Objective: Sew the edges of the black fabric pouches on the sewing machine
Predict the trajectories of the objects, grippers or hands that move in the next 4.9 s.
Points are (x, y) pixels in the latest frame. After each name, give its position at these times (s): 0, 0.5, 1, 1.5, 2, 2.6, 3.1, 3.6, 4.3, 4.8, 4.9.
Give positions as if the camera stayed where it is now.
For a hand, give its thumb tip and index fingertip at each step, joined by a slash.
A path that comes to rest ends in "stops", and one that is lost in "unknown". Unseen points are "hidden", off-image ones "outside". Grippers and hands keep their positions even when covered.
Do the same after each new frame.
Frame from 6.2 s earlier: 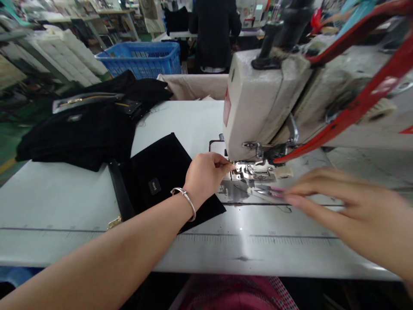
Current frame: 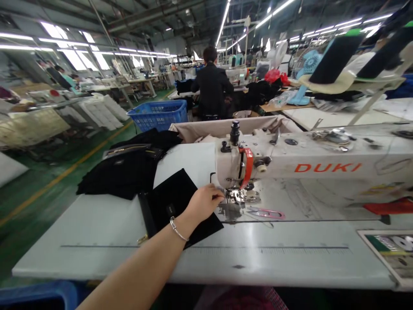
pink thread snips: (267, 214) (267, 214) (267, 214) (234, 224) (225, 208) (246, 243) (296, 219) stops
black fabric zipper pouch: (177, 209) (177, 209) (177, 209) (177, 209) (177, 209) (177, 209) (177, 209) (179, 212) (179, 217) (188, 225) (188, 225)
left hand: (222, 198)/(225, 200) (223, 199)/(228, 202) (223, 213)/(228, 218) (207, 193)/(213, 188) (209, 195)/(215, 192) (230, 196)/(226, 196) (212, 189)/(217, 179) (211, 248)/(213, 225) (198, 247)/(212, 240) (198, 235)/(197, 238) (189, 228)/(189, 231)

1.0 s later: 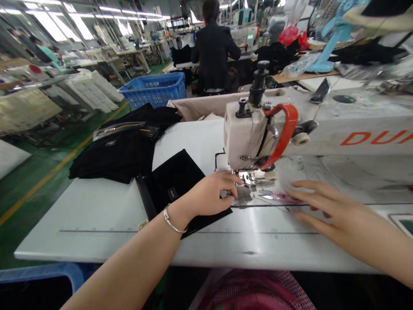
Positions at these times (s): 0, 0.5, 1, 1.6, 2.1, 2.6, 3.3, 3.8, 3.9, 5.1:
pink thread snips: (282, 198) (245, 210) (234, 192) (260, 229) (317, 203) stops
black fabric zipper pouch: (179, 193) (179, 193) (179, 193) (179, 193) (179, 193) (181, 196) (182, 201) (192, 208) (192, 209) (212, 191)
left hand: (231, 197)/(238, 202) (212, 176)/(218, 170) (215, 177)/(222, 174) (238, 179)/(233, 178) (217, 171)/(222, 160) (219, 233)/(220, 209) (204, 233)/(220, 225) (204, 221)/(203, 224) (194, 214)/(194, 217) (230, 224)/(244, 189)
right hand: (303, 207)/(295, 192) (243, 199)/(249, 213) (232, 188)/(238, 199) (258, 221)/(264, 234) (282, 210)/(272, 196) (266, 244)/(266, 245) (253, 243)/(251, 246) (240, 258)/(230, 252) (241, 261)/(231, 255) (253, 201)/(244, 196)

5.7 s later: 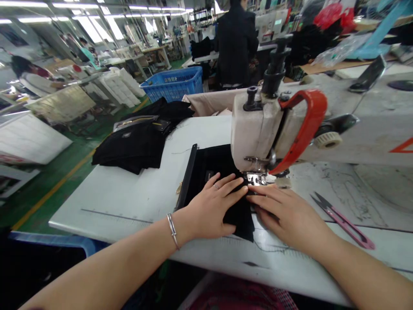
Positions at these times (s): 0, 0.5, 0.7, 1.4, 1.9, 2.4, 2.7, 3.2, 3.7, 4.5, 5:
black fabric zipper pouch: (217, 189) (214, 185) (214, 183) (216, 168) (217, 154) (217, 148) (212, 152) (205, 230) (205, 217) (205, 200) (208, 176)
left hand: (234, 226)/(249, 188) (240, 235)/(251, 234) (241, 236)/(249, 236) (239, 210)/(248, 212) (239, 183)/(245, 184) (238, 175)/(243, 177) (237, 180)/(241, 178) (237, 202)/(248, 190) (242, 220)/(248, 201) (248, 240)/(255, 224) (243, 205)/(250, 194)
right hand: (261, 207)/(250, 199) (270, 249)/(258, 245) (271, 249)/(260, 242) (261, 226)/(249, 217) (259, 201)/(250, 188) (266, 195)/(262, 190) (267, 195)/(267, 189) (261, 203)/(251, 198) (265, 227)/(263, 229) (260, 236)/(248, 223) (257, 204)/(248, 197)

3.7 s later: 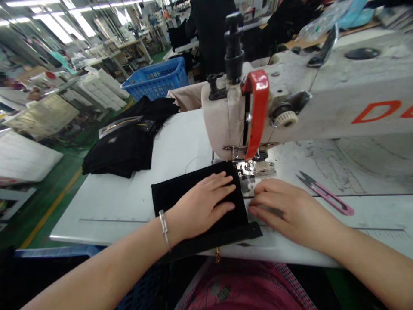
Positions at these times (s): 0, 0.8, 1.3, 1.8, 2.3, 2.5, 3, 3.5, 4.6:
black fabric zipper pouch: (201, 211) (199, 196) (200, 171) (200, 157) (198, 163) (197, 163) (198, 160) (198, 160) (181, 222)
left hand: (234, 208)/(239, 190) (241, 226)/(246, 211) (234, 194)/(240, 183) (228, 180)/(234, 175) (234, 181)/(238, 181) (233, 179)/(237, 179) (232, 173)/(235, 175) (231, 173)/(234, 175) (182, 257)/(192, 234)
right hand: (254, 212)/(254, 214) (252, 221)/(239, 210) (247, 192)/(239, 186) (256, 177)/(252, 173) (248, 186)/(239, 183) (247, 184)/(240, 182) (248, 180)/(240, 175) (247, 181)/(239, 176) unknown

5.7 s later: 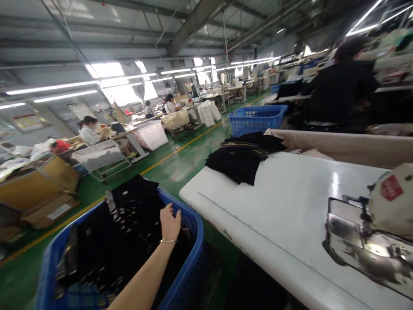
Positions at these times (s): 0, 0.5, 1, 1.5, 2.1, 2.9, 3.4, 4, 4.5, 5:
black fabric zipper pouch: (237, 158) (237, 158) (247, 156) (280, 248) (344, 303) outside (297, 287) (302, 236) (306, 233) (307, 234)
left hand: (183, 203)/(182, 197) (249, 170)/(247, 166) (248, 147)/(249, 144) (302, 244)/(294, 224) (365, 301)/(354, 277) (366, 299)/(359, 286) (343, 259)/(336, 260) (361, 232)/(357, 227) (357, 242)/(378, 245) (363, 245)/(379, 246)

